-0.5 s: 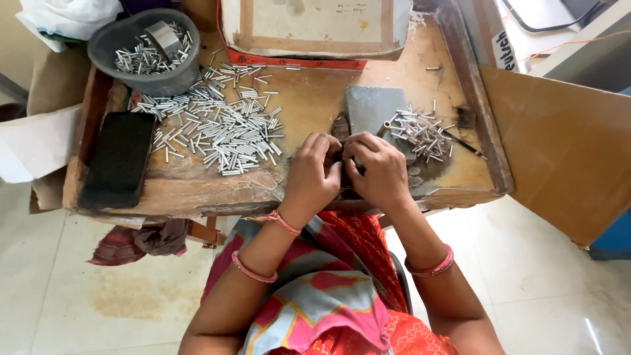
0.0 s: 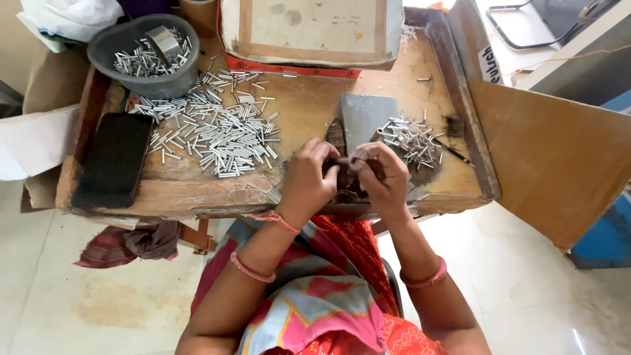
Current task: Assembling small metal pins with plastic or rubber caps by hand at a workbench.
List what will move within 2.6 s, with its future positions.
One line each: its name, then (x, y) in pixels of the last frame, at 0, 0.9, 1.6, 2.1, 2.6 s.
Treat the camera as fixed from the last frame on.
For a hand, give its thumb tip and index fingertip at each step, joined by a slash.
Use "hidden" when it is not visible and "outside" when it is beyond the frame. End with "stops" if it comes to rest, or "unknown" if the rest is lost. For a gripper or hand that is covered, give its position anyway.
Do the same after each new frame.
small metal pin: (344, 161) (371, 201) hidden hidden hidden
left hand: (334, 169)/(334, 158) (368, 202)/(363, 204) (277, 157)/(288, 149) (357, 189)/(366, 182) (361, 206)/(368, 194)
right hand: (361, 165)/(362, 159) (376, 207)/(376, 200) (373, 194)/(377, 189) (375, 189)/(372, 187) (380, 197)/(375, 194)

